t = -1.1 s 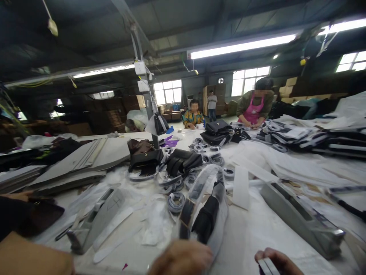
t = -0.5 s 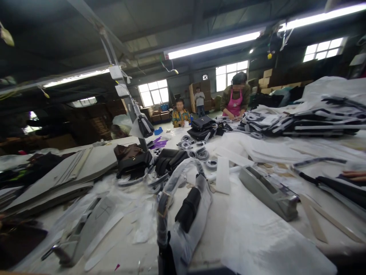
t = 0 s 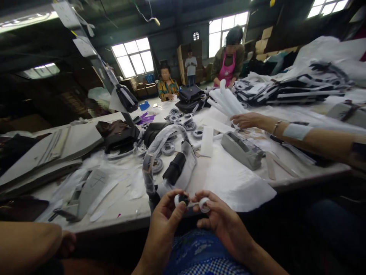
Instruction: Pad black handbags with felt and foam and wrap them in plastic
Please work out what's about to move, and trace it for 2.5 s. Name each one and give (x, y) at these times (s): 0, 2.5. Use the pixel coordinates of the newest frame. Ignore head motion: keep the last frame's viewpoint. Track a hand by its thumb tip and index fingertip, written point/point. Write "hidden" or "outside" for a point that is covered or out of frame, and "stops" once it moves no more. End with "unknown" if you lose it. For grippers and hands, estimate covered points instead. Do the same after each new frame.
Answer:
small rolled black strap with white wrapping: (192, 202) (195, 190)
left hand: (184, 200)/(183, 192) (192, 193)/(189, 192)
right hand: (207, 197)/(197, 193) (200, 190)/(190, 187)

